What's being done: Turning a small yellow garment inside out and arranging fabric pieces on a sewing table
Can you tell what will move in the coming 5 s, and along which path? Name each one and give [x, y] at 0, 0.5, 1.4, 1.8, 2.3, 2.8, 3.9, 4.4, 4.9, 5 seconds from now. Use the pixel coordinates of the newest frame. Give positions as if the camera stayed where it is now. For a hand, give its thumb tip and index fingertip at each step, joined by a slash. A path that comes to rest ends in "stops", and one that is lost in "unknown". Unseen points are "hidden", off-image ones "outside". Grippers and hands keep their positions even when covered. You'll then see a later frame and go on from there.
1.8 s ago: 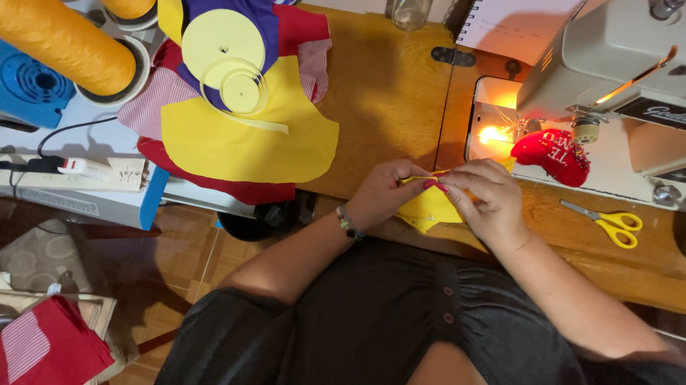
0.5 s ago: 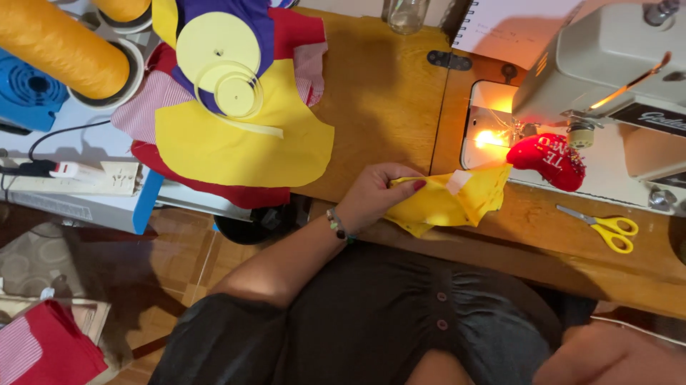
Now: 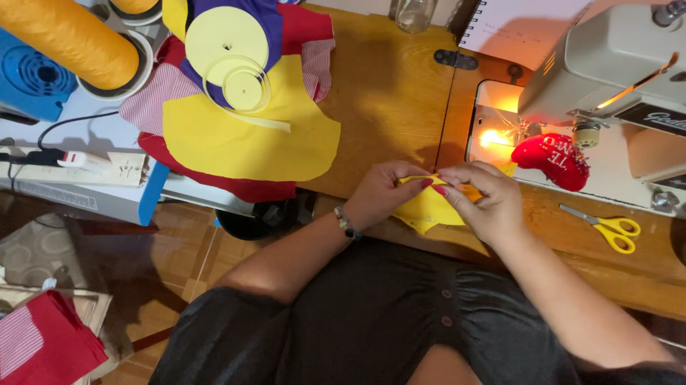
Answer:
left hand: [430, 175]/[430, 168] [432, 180]/[433, 173] [431, 180]/[433, 172] [432, 181]/[433, 174] [431, 182]/[432, 175] [431, 182]/[433, 175] [432, 182]/[434, 175] [429, 180]/[433, 175] [431, 188]/[435, 174] [431, 188]/[436, 174]

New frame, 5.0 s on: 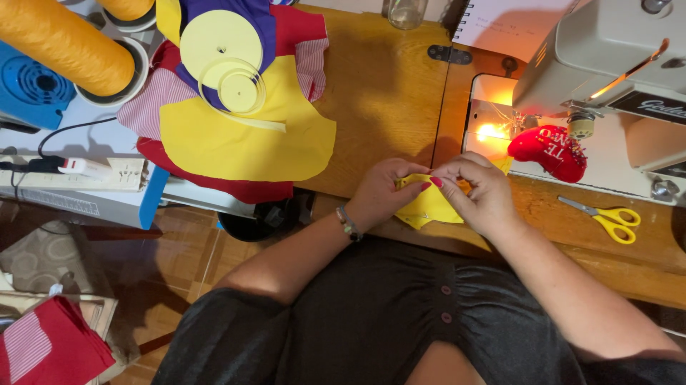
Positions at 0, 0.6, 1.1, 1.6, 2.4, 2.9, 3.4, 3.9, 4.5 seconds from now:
small yellow garment with white lettering: [428, 204] [429, 204] [433, 196] [444, 188] [432, 190] [428, 192] [427, 197] [430, 201] [433, 202]
left hand: [427, 184]/[432, 169] [427, 181]/[428, 173] [422, 169]/[424, 164] [426, 162]/[426, 156] [421, 158]/[423, 161] [430, 165]/[429, 160] [433, 166]/[434, 161] [429, 159]/[436, 160] [433, 158]/[440, 161]
right hand: [436, 179]/[435, 175] [434, 181]/[436, 174] [460, 187]/[465, 154] [520, 297]/[525, 302] [497, 241]/[473, 224] [450, 162]/[458, 162] [444, 161]/[449, 167] [448, 154]/[453, 153] [449, 154]/[451, 148]

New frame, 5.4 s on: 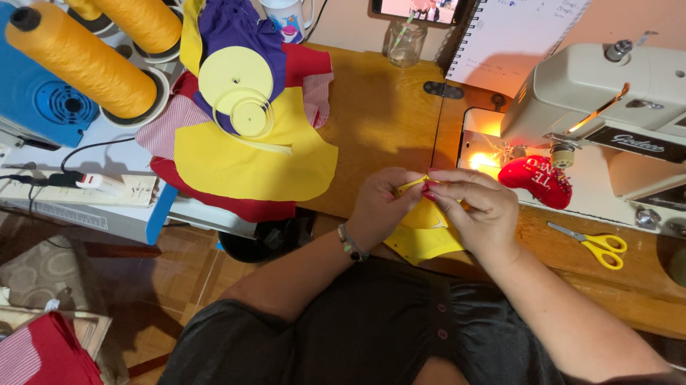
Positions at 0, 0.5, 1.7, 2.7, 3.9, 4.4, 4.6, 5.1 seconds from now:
left hand: [427, 185]/[432, 182] [429, 187]/[433, 187] [428, 187]/[439, 189] [433, 192]/[432, 186] [433, 200]/[434, 193] [429, 200]/[432, 197] [428, 197]/[431, 194] [428, 197]/[429, 189]
right hand: [428, 191]/[428, 189] [444, 184]/[444, 177] [447, 186]/[457, 169] [450, 191]/[446, 183] [439, 196]/[440, 181] [439, 197]/[439, 193] [441, 197]/[441, 194] [444, 192]/[446, 190]

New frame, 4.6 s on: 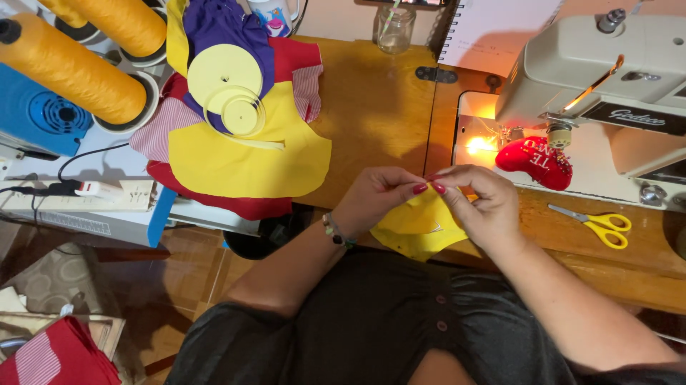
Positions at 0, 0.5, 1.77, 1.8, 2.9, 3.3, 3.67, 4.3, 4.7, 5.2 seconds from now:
small yellow garment with white lettering: [421, 222] [420, 220] [418, 221] [418, 221] [421, 219] [421, 219] [421, 219] [430, 219] [430, 220] [436, 220]
right hand: [436, 185]/[436, 182] [439, 180]/[440, 178] [436, 190]/[440, 183] [436, 190]/[440, 184] [442, 182]/[444, 177] [444, 175]/[445, 172] [446, 178]/[449, 176] [446, 181]/[450, 183] [446, 179]/[446, 176] [454, 173]/[455, 163]

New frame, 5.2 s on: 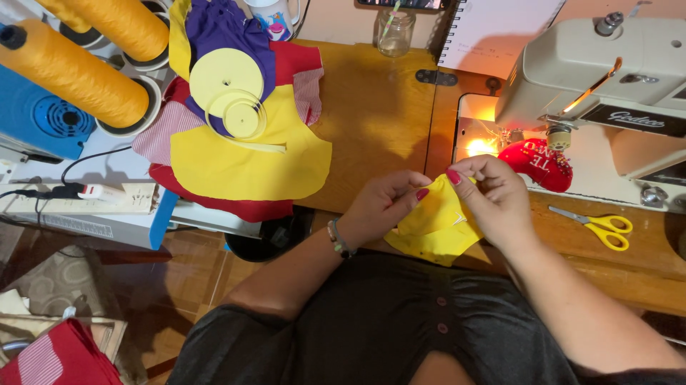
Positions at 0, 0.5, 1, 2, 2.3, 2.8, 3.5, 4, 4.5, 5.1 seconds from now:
small yellow garment with white lettering: [435, 221] [432, 222] [433, 221] [433, 223] [432, 226] [442, 220] [396, 162] [388, 173] [389, 167] [344, 123]
left hand: [424, 195]/[437, 186] [423, 188]/[433, 186] [418, 187]/[428, 184] [422, 182]/[427, 176] [432, 194]/[435, 187] [424, 230]/[430, 192] [365, 106]/[372, 77] [349, 154]/[335, 126] [361, 126]/[354, 120] [411, 137]/[399, 99]
right hand: [453, 175]/[454, 165] [448, 185]/[447, 173] [449, 181]/[448, 166] [452, 180]/[450, 172] [444, 195]/[443, 182] [468, 195]/[468, 188] [470, 162]/[479, 134] [496, 291]/[472, 269] [416, 328]/[394, 285] [533, 190]/[558, 151]

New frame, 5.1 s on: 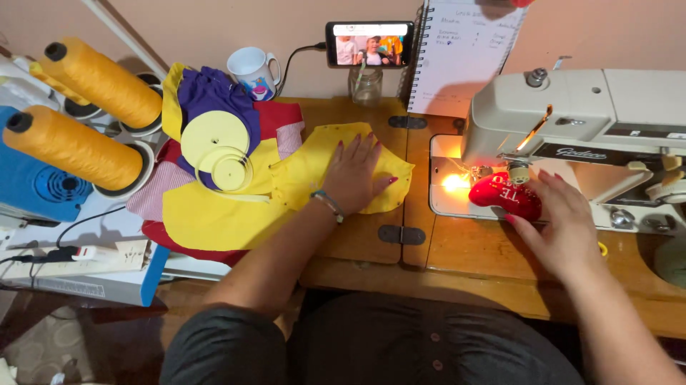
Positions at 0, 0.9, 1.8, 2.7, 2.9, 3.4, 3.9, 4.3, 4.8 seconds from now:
small yellow garment with white lettering: [330, 169] [334, 170] [334, 170] [334, 170] [334, 170] [334, 170] [334, 170] [334, 170] [357, 168]
red heart-shaped pincushion: [506, 195] [561, 219] hidden [655, 75] stops
green mate cup: [671, 260] [671, 260] [671, 260] [671, 260] [671, 260] [671, 260] outside [591, 306] outside
left hand: [393, 178]/[378, 145] [393, 195]/[383, 156] [392, 190]/[382, 155] [403, 265]/[423, 244] [408, 256]/[430, 236] [405, 261]/[423, 246] [415, 274]/[429, 260] [411, 271]/[424, 255] [308, 154]/[311, 150]
right hand: [511, 221]/[528, 184] [560, 241]/[564, 181] [548, 267]/[535, 254] [533, 261]/[526, 254] [583, 289]/[578, 277] outside [659, 266]/outside [584, 352]/[610, 272] outside/[483, 336]

